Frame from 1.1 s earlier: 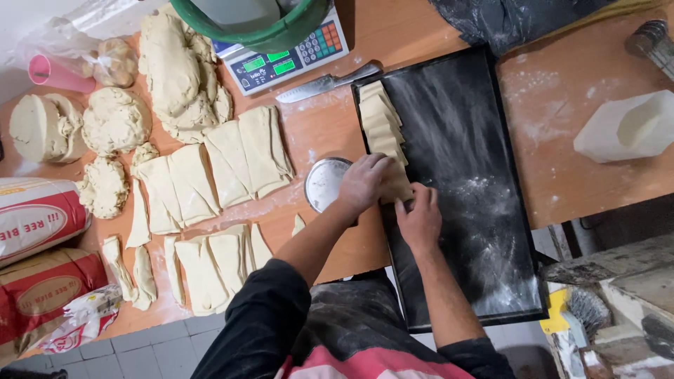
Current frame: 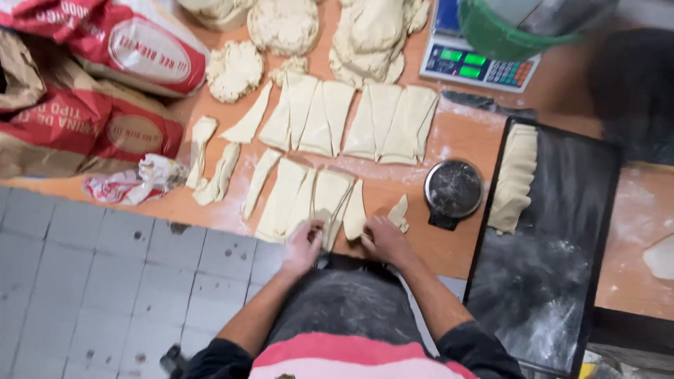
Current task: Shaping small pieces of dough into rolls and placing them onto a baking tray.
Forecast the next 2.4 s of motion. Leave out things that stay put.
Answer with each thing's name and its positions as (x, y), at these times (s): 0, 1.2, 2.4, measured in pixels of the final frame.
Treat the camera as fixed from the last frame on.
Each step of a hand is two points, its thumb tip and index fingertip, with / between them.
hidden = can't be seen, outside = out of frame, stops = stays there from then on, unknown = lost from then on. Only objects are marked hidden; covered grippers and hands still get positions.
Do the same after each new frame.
long triangular dough strip: (354, 211) (442, 208) (440, 183)
left hand: (321, 232)/(321, 224) (434, 176)/(418, 174) (397, 217)/(386, 204)
right hand: (363, 237)/(368, 233) (493, 235)/(489, 244) (471, 212)/(477, 199)

